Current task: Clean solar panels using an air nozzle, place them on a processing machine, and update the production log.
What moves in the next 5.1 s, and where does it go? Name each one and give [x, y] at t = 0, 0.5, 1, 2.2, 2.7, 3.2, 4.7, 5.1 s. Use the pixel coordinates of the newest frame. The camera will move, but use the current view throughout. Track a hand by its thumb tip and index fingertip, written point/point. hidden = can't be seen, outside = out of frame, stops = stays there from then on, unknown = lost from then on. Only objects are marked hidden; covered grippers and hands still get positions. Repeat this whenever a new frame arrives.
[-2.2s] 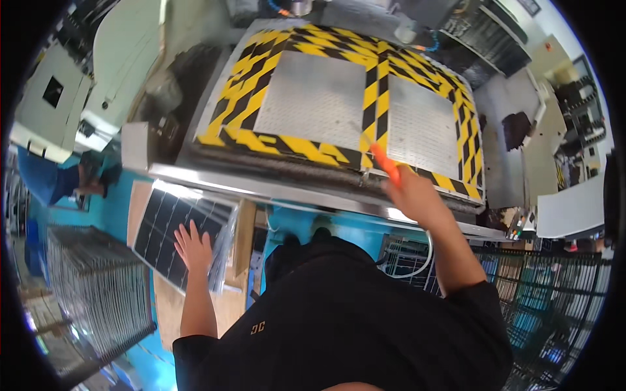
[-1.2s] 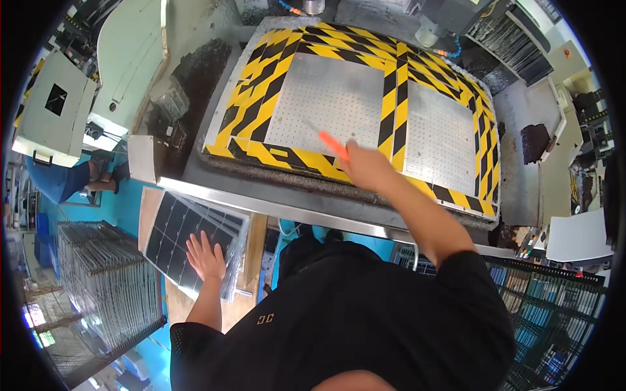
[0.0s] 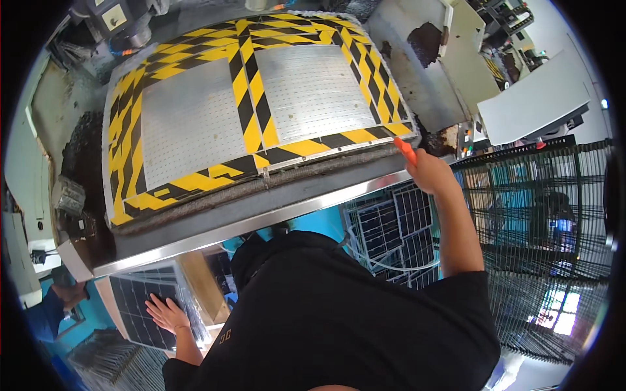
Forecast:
orange air blow gun: [406, 152] [294, 130] [355, 89] [193, 160] [359, 108] [245, 208] [240, 335] [430, 159]
right hand: [408, 165]/[419, 160] [301, 155]/[317, 145] [351, 102]/[365, 103] [217, 169]/[227, 152] [361, 115]/[369, 122] [274, 213]/[287, 200] [288, 298]/[279, 280] [422, 149]/[432, 147]

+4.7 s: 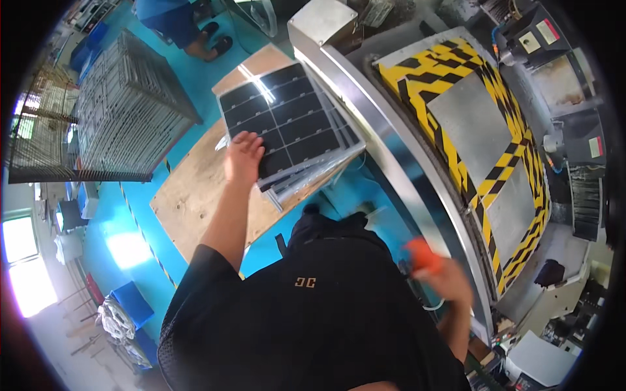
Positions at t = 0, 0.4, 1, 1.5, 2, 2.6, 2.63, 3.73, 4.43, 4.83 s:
orange air blow gun: [423, 256] [496, 316] stops
black solar panel sheet: [278, 123] [281, 125] [275, 125] [409, 140] [515, 214] [518, 210] stops
black solar panel sheet: hidden hidden hidden hidden [432, 131] [471, 134] [478, 136] [475, 131] stops
left hand: [243, 143]/[246, 133] [244, 159]/[240, 164] [202, 161]/[219, 143] [316, 155]/[338, 141] [393, 104]/[403, 106] [445, 89]/[440, 93] [452, 90]/[447, 93] [425, 101]/[447, 98] [425, 102]/[447, 98] [424, 106]/[449, 97]
right hand: [419, 273]/[420, 258] [493, 308]/[493, 315] [388, 206]/[385, 193] [458, 214]/[453, 197] [530, 253]/[528, 248] [505, 207]/[497, 203] [505, 204]/[498, 200] [485, 178]/[485, 178] stops

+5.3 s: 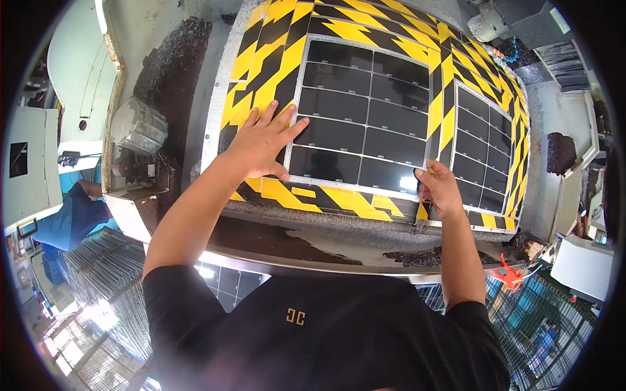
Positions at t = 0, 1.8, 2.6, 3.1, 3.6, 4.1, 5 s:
left hand: [282, 175]/[305, 119] [354, 161]/[364, 130] [432, 186]/[446, 161] [434, 188]/[447, 161] unknown
right hand: [418, 170]/[419, 167] [540, 202]/[545, 192] [522, 189]/[510, 183] [502, 187]/[503, 188] stops

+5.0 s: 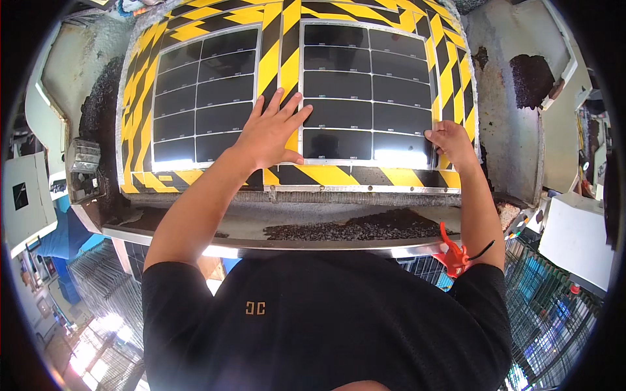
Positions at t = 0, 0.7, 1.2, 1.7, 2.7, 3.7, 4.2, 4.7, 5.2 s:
orange air blow gun: [453, 257] [453, 257] [453, 257] [453, 257] [397, 248] [411, 279] hidden hidden hidden
left hand: [298, 161]/[311, 107] [296, 158]/[308, 108] [293, 161]/[308, 109] [293, 159]/[307, 108] [191, 260]/[200, 230] [287, 313]/[286, 304] [332, 359]/[334, 349] [365, 365]/[367, 362] [352, 389]/[354, 385]
right hand: [427, 132]/[432, 135] [422, 132]/[438, 111] [419, 142]/[436, 113] [515, 203]/[535, 215] [382, 242]/[395, 221] [308, 361]/[305, 360] [314, 381]/[309, 379] [298, 382]/[293, 381] outside

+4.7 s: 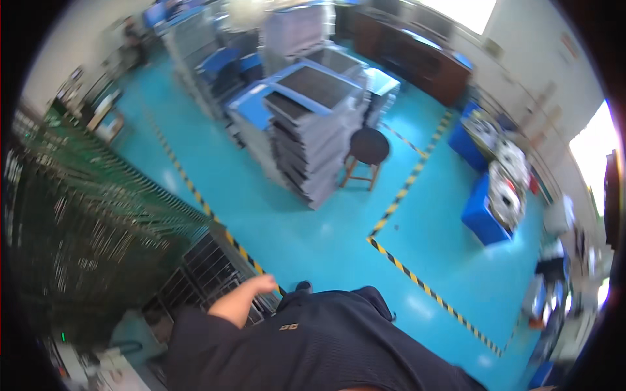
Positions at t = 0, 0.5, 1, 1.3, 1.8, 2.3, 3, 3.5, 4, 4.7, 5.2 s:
left hand: [277, 286]/[272, 288] [357, 215]/[352, 215] [388, 156]/[388, 156] [408, 98]/[405, 101] [414, 93]/[413, 96] [407, 49]/[404, 51] [433, 55]/[431, 59] [437, 53]/[434, 58] [436, 52]/[433, 57] [437, 53]/[434, 58] [440, 55]/[438, 59]
right hand: [394, 327]/[398, 332] [448, 246]/[447, 252] [463, 172]/[464, 178] [472, 171]/[474, 176] [466, 87]/[467, 91] [449, 67]/[450, 67] [426, 43]/[425, 41] [427, 43]/[424, 41] stops

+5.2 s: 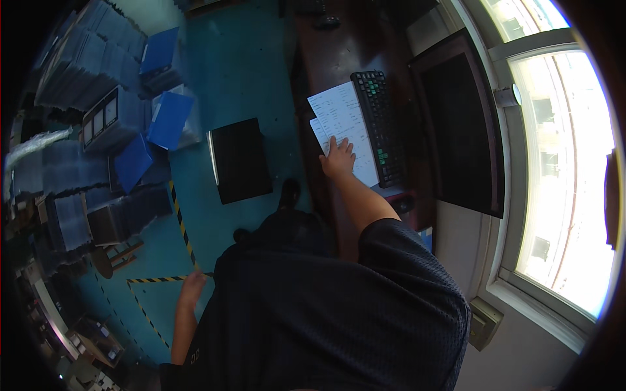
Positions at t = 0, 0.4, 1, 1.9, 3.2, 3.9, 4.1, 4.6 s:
left hand: [204, 277]/[202, 271] [200, 295]/[199, 288] [199, 317]/[201, 314] [194, 317]/[198, 315] [142, 344]/[143, 341] [101, 339]/[101, 336] [96, 336]/[97, 334] [93, 338]/[94, 336]
right hand: [323, 156]/[335, 137] [300, 224]/[307, 212] [262, 250]/[275, 262] [172, 231]/[178, 228] [90, 318]/[90, 314] [72, 287]/[73, 287] [61, 288]/[61, 287] [65, 291]/[65, 291]

